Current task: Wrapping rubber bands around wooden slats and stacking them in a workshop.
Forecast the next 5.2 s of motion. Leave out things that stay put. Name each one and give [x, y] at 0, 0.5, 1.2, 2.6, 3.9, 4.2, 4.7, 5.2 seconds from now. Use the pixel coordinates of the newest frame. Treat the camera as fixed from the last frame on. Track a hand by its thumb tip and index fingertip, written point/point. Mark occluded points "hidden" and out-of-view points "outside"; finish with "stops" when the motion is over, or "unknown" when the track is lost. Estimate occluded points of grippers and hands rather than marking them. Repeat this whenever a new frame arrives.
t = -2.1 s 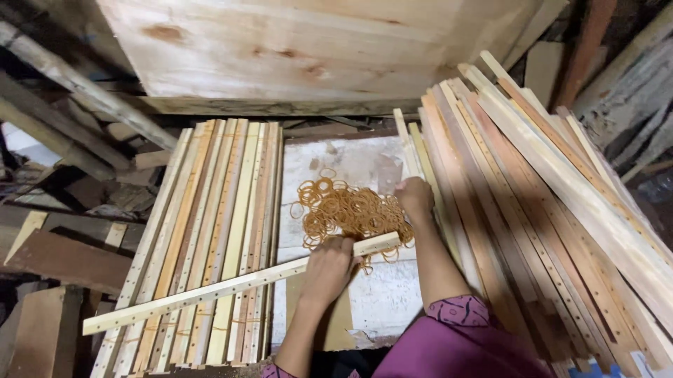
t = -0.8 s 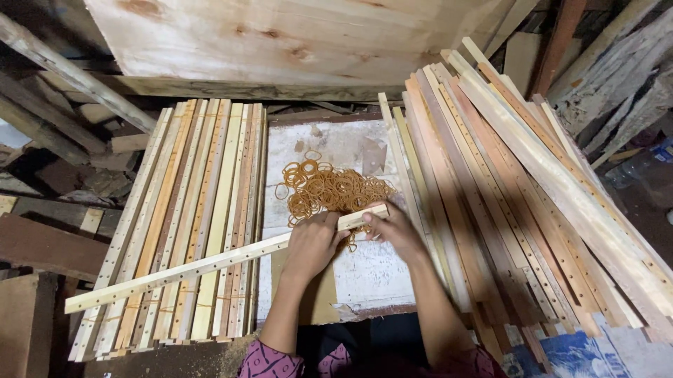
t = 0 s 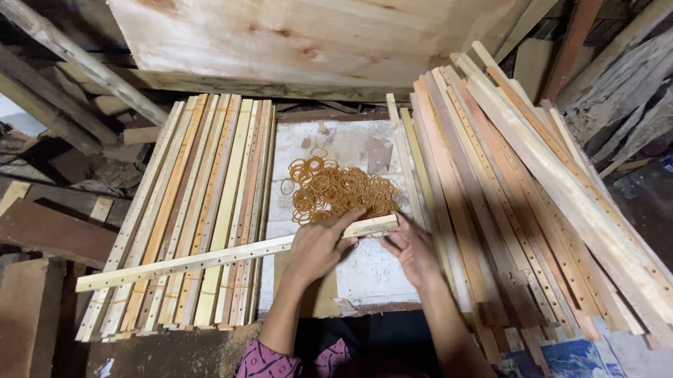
pale yellow drilled slat bundle: [237, 253] [237, 255] [226, 259] [356, 192] [227, 248] stops
orange rubber band: [380, 224] [380, 227] hidden hidden [107, 267] stops
orange rubber band: hidden hidden hidden hidden hidden hidden [368, 185] [366, 222]
left hand: [356, 238]/[361, 213] [351, 247]/[346, 228] [350, 249]/[347, 231] [364, 244]/[353, 225] [337, 243]/[332, 217] [340, 245]/[332, 230] [346, 236]/[336, 222] [363, 222]/[363, 224]
right hand: [403, 217]/[395, 210] [389, 243]/[394, 216] [371, 244]/[372, 233] [395, 249]/[388, 243] [369, 220]/[377, 209] [381, 206]/[377, 203] [367, 187]/[365, 182] [371, 215]/[367, 214]

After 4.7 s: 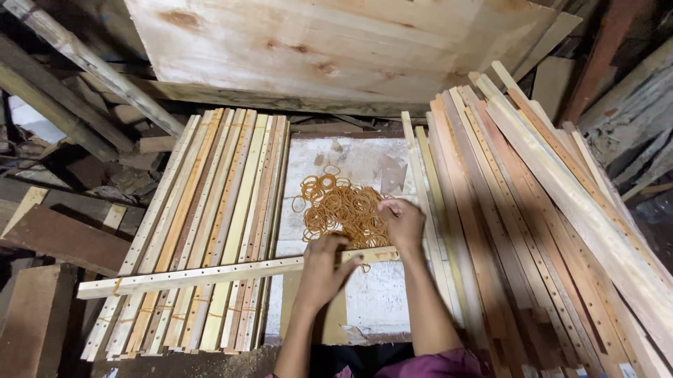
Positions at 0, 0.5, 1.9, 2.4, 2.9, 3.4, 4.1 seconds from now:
pale yellow drilled slat bundle: [240, 271] [240, 271] [238, 273] [241, 267] [244, 277] [241, 281] [240, 297]
orange rubber band: [116, 286] [116, 286] [119, 285] [112, 291] [113, 290] [114, 281] [117, 266]
orange rubber band: [383, 208] [380, 249] [392, 253] [364, 270] [381, 266] [378, 283] [376, 334]
left hand: [359, 261]/[349, 245] [378, 249]/[377, 251] [366, 271]/[358, 250] [360, 254]/[365, 231] [364, 278]/[362, 245] [359, 295]/[359, 277] [359, 333]/[340, 297]
right hand: [381, 210]/[380, 205] [386, 242]/[381, 240] [393, 256]/[400, 233] [351, 298]/[361, 281] [398, 268]/[397, 243] [383, 296]/[376, 273] [375, 350]/[362, 319]

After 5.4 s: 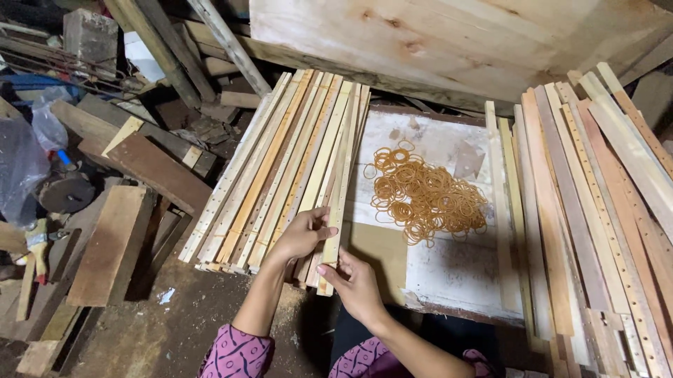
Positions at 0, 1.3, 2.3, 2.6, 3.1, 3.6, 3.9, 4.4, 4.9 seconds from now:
whitish pink drilled slat bundle: [500, 202] [500, 202] [513, 210] [506, 216] [504, 226] [497, 200] [391, 223] [316, 224] [310, 228]
left hand: [333, 233]/[327, 210] [461, 294]/[460, 275] [524, 304]/[514, 281] [512, 311]/[504, 275] [504, 327]/[499, 290] [385, 321]/[399, 272] [267, 244]/[266, 234] [263, 209]/[272, 190] [423, 238]/[416, 224]
right hand: [320, 273]/[327, 247] [453, 312]/[454, 294] [528, 310]/[546, 283] [524, 295]/[535, 275] [503, 287]/[517, 305] [474, 229]/[464, 212] [500, 203]/[504, 191] [448, 212]/[480, 203] [452, 223]/[485, 217]

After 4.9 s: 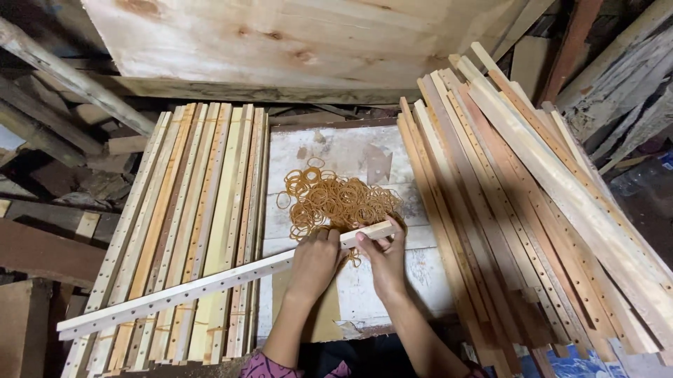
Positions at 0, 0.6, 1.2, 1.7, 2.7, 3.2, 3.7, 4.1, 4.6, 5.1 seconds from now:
whitish pink drilled slat bundle: [228, 279] [229, 278] [228, 280] [232, 274] [242, 293] [241, 306] [246, 313] [234, 313] [231, 304] [252, 213]
orange rubber band: hidden [385, 191] [391, 219] [353, 227] [382, 256] [383, 275] [391, 284] [380, 279] [377, 278] [408, 267]
left hand: [344, 254]/[334, 242] [345, 255]/[333, 245] [342, 250]/[331, 240] [348, 233]/[348, 204] [351, 274]/[341, 256] [357, 291]/[348, 270] [364, 298]/[356, 276] [354, 293]/[345, 274] [351, 291]/[347, 272] [373, 265]/[371, 241]
right hand: [361, 235]/[392, 217] [383, 190]/[389, 187] [389, 211]/[393, 213] [388, 269]/[374, 292] [389, 267]/[386, 245] [380, 288]/[371, 266] [383, 295]/[375, 273] [373, 292]/[364, 269] [375, 288]/[368, 272] [387, 273]/[385, 256]

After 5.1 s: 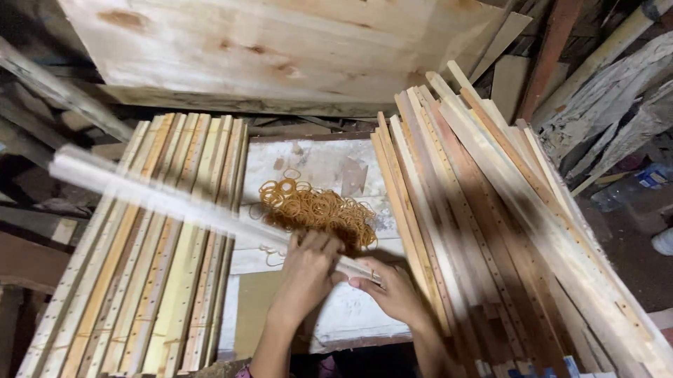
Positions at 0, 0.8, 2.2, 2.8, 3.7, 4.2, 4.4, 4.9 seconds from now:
whitish pink drilled slat bundle: [216, 218] [338, 173] [226, 266] [175, 277] [162, 279] [162, 279] [162, 279] [169, 279]
orange rubber band: [372, 276] hidden [64, 326] [30, 320] [20, 318] [20, 318] [20, 318] [29, 320]
orange rubber band: hidden hidden hidden hidden [339, 234] [345, 237] [351, 242] [355, 238]
left hand: [339, 274]/[337, 249] [349, 250]/[335, 221] [164, 290]/[171, 275] [302, 258]/[294, 228] [334, 238]/[337, 229] [346, 250]/[339, 225] [337, 252]/[334, 231] [311, 252]/[306, 235]
right hand: [354, 281]/[354, 265] [334, 306]/[331, 289] [375, 209]/[378, 193] [333, 223]/[342, 212] [348, 237]/[343, 236] [349, 245]/[347, 251] [372, 240]/[369, 238] [354, 240]/[362, 227]

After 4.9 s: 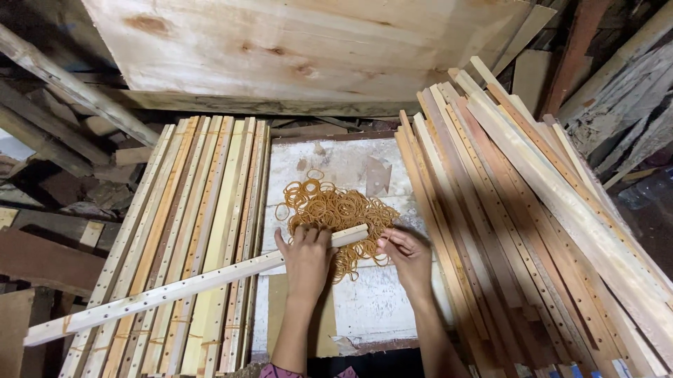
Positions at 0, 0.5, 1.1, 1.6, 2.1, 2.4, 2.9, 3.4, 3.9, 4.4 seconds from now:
whitish pink drilled slat bundle: [198, 282] [212, 282] [212, 291] [216, 295] [206, 312] [200, 254] [225, 246] [206, 239] [213, 234] [222, 231]
orange rubber band: [66, 324] [67, 322] [58, 332] [63, 326] [56, 315] [74, 171] hidden hidden hidden hidden
orange rubber band: [381, 239] [355, 243] [355, 254] [364, 267] [344, 311] hidden hidden hidden hidden hidden
left hand: [334, 254]/[330, 237] [345, 256]/[335, 241] [346, 259]/[343, 245] [348, 277]/[336, 262] [346, 319]/[329, 293] [291, 300]/[234, 280] [239, 295]/[223, 257] [191, 300]/[196, 267] [185, 317]/[208, 260] [391, 291]/[389, 271]
right hand: [379, 241]/[387, 228] [347, 252]/[345, 244] [398, 255]/[385, 234] [369, 283]/[366, 258] [350, 331]/[341, 306] [303, 326]/[295, 318] [227, 336]/[246, 298] [204, 325]/[206, 281] [214, 335]/[217, 284] [387, 311]/[387, 292]

